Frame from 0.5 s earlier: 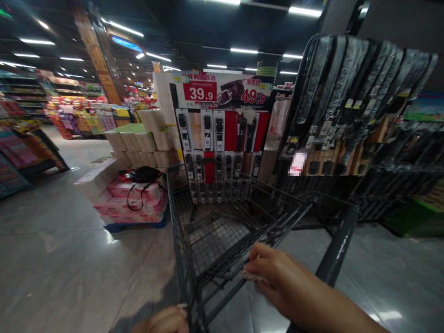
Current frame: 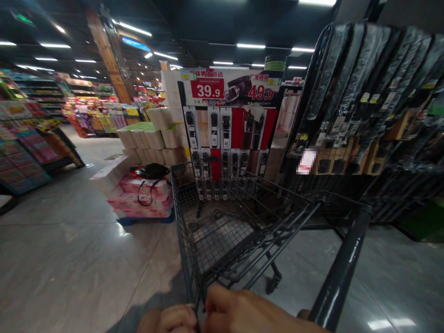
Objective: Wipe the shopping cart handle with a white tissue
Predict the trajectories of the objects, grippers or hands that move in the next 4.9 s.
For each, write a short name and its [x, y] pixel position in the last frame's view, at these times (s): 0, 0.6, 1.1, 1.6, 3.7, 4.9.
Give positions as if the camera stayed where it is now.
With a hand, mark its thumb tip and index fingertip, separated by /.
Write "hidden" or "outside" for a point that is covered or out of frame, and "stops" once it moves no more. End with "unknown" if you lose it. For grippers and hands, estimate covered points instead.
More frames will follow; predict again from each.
dark metal shopping cart: [239, 242] [233, 240] [229, 235] [222, 232] [207, 223] [209, 219]
white tissue: hidden hidden hidden hidden [268, 261] [296, 262]
right hand: outside [281, 295]/[268, 299] [293, 258]/[279, 266] [288, 243]/[279, 253] [269, 300]/[252, 290] unknown

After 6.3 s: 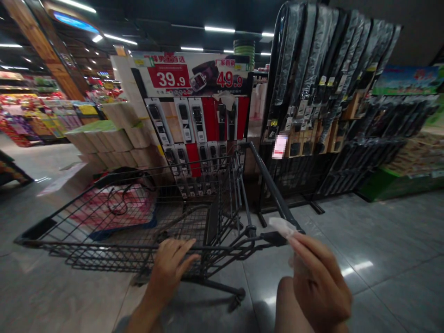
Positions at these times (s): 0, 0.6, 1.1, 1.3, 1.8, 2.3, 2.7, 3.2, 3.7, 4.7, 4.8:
dark metal shopping cart: [169, 214] [175, 213] [173, 214] [174, 214] [171, 215] [171, 217] [169, 216] [167, 222] [172, 225] stops
white tissue: [287, 233] [274, 243] [257, 252] [266, 233] [255, 252] [229, 254] [234, 223] [241, 233] [184, 245] [245, 231] [246, 230]
left hand: [195, 254]/[196, 242] [198, 248]/[198, 244] [201, 245]/[200, 243] [202, 245]/[201, 242] [206, 242]/[204, 240] [210, 240]/[207, 239] [212, 242]/[210, 239] [158, 261]/[158, 247] [154, 261]/[161, 246] [168, 262]/[175, 249] [171, 260]/[177, 247]
right hand: [296, 257]/[287, 243] [273, 255]/[274, 242] [257, 263]/[250, 255] [263, 252]/[263, 240] [257, 258]/[252, 252] [233, 249]/[228, 245] [235, 238]/[226, 230] [250, 247]/[234, 235] [190, 254]/[177, 252] [255, 241]/[238, 233] [256, 239]/[239, 231]

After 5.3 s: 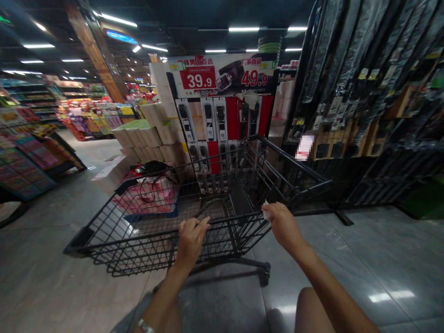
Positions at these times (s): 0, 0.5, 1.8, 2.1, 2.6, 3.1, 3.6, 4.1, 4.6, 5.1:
dark metal shopping cart: [200, 205] [201, 195] [200, 196] [200, 197] stops
white tissue: [266, 211] [261, 198] [258, 215] [254, 212] [249, 218] [240, 219] [242, 230] [238, 220] [237, 222] [248, 217]
left hand: [207, 227]/[209, 218] [210, 213]/[211, 208] [214, 213]/[211, 212] [215, 213]/[210, 214] [214, 214]/[210, 214] [214, 215]/[210, 215] stops
right hand: [274, 216]/[260, 209] [269, 203]/[259, 194] [259, 216]/[259, 213] [258, 215]/[254, 207] [254, 222]/[248, 217] [246, 215]/[244, 211] [246, 221]/[245, 221] [246, 216]/[248, 210] [241, 219]/[239, 219] [251, 214]/[257, 225]

